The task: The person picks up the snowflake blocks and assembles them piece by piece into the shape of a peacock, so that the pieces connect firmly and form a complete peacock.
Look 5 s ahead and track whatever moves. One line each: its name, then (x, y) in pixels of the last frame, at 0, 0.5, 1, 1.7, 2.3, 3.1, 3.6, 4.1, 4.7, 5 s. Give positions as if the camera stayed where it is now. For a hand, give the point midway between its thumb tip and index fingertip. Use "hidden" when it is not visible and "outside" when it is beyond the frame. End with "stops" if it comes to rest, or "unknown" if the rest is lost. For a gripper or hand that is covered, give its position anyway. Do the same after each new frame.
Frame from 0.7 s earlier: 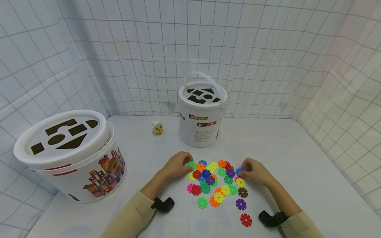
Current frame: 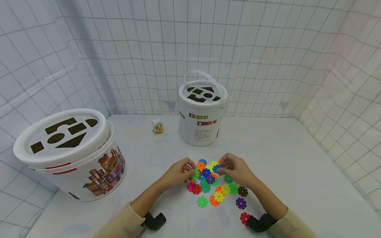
light green snowflake block: (196, 174) (198, 177) (199, 179) (200, 183) (196, 175) (198, 177) (200, 180) (201, 182) (199, 176) (199, 178)
blue snowflake block: (217, 169) (207, 176) (205, 177) (203, 179) (195, 167) (199, 169) hidden hidden (195, 168) (196, 169)
purple snowflake block: hidden hidden hidden hidden (230, 171) (215, 172) (206, 178) (205, 178) (200, 170) (199, 170)
left hand: (190, 170) (193, 173) (193, 174) (193, 178) (188, 173) (190, 174) (192, 176) (194, 178) (190, 173) (192, 170)
right hand: (212, 168) (201, 177) (200, 177) (199, 180) (223, 171) (210, 172) (201, 179) (201, 181) (225, 167) (225, 168)

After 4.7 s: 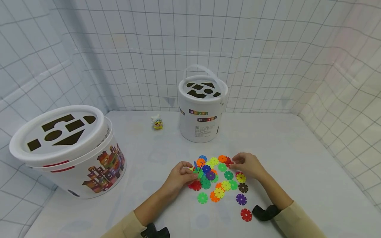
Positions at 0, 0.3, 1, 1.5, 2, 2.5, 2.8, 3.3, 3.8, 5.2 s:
light green snowflake block: (199, 173) (199, 174) (199, 174) (201, 178) (203, 182) (203, 184) (202, 180) (201, 176) (200, 174) (203, 182)
blue snowflake block: (195, 165) (197, 166) hidden hidden (196, 176) (197, 177) (195, 175) (192, 174) (191, 175) (194, 180)
purple snowflake block: (200, 167) (199, 167) (197, 166) (199, 169) (198, 170) (198, 170) (198, 171) (195, 169) (192, 170) (195, 175)
red snowflake block: (231, 165) (230, 164) (217, 169) (208, 170) (206, 174) (206, 176) hidden hidden hidden hidden
yellow snowflake block: (241, 178) (241, 178) hidden hidden hidden hidden hidden (240, 176) (229, 171) (206, 176)
left hand: (190, 170) (192, 167) (192, 172) (193, 175) (195, 178) (196, 180) (194, 176) (194, 171) (193, 172) (195, 180)
right hand: (225, 163) (225, 165) (212, 170) (200, 174) (199, 175) (199, 179) (215, 170) (231, 176) (220, 171) (200, 177)

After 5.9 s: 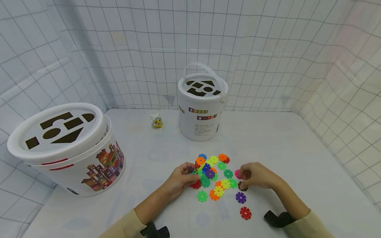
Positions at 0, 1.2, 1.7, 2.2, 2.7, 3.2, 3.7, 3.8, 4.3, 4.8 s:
brown snowflake block: (242, 186) (211, 168) (209, 171) (207, 176) (208, 172) (209, 172) (209, 172) (208, 172) (204, 174) (204, 173)
right hand: (232, 183) (202, 172) (201, 173) (199, 179) (201, 175) (201, 174) (202, 174) (203, 174) (228, 171) (225, 172)

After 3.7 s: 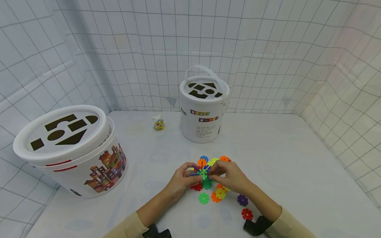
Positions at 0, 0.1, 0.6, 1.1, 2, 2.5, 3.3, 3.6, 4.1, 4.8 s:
pink snowflake block: (242, 176) (242, 176) (241, 176) (234, 174) (213, 175) stops
red snowflake block: (247, 214) (247, 214) (247, 214) (247, 214) (247, 214) (247, 214) (247, 214) (247, 215) (245, 211) (225, 175)
right hand: (203, 176) (205, 176) (230, 173) (226, 174) (208, 173) (208, 175) (216, 190) (231, 211) (234, 211) (217, 178)

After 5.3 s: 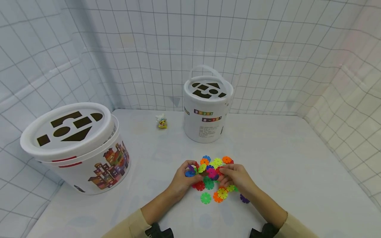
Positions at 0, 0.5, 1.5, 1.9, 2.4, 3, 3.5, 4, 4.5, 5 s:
red snowflake block: (219, 171) (219, 174) (218, 168) (216, 167) (217, 172) (216, 179) (217, 179) (218, 179) stops
purple snowflake block: (245, 198) (245, 197) (245, 196) (244, 196) (226, 167) (217, 173) (217, 174) (218, 172) stops
dark green snowflake block: (232, 176) (232, 176) (232, 176) (232, 176) (232, 176) (232, 176) (232, 176) (232, 176) (232, 177) (216, 165)
right hand: (212, 172) (210, 173) (237, 197) (236, 197) (218, 170) (209, 174) (209, 175) (222, 168) (226, 177) (211, 165)

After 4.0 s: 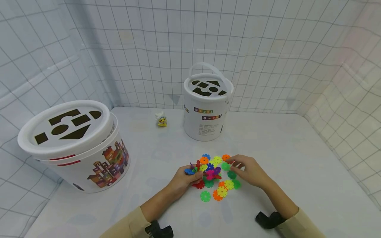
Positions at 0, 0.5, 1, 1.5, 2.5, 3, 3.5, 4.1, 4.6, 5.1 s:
red snowflake block: (218, 177) (219, 177) (220, 179) (219, 179) (219, 183) (220, 182) (220, 179) (219, 184) stops
purple snowflake block: (217, 171) (219, 170) (220, 172) hidden hidden (220, 174) (220, 173) (220, 176) stops
dark green snowflake block: (232, 174) (231, 175) (216, 164) (212, 167) (211, 169) (211, 167) (211, 166) (212, 168) (212, 168) (212, 171)
light green snowflake block: (236, 184) (236, 184) (236, 184) (236, 184) (236, 184) (236, 184) (237, 181) (223, 163) (221, 164) (221, 168)
right hand: (221, 166) (226, 175) (210, 163) (206, 166) (206, 171) (214, 167) (230, 182) (215, 165) (213, 166) (213, 170)

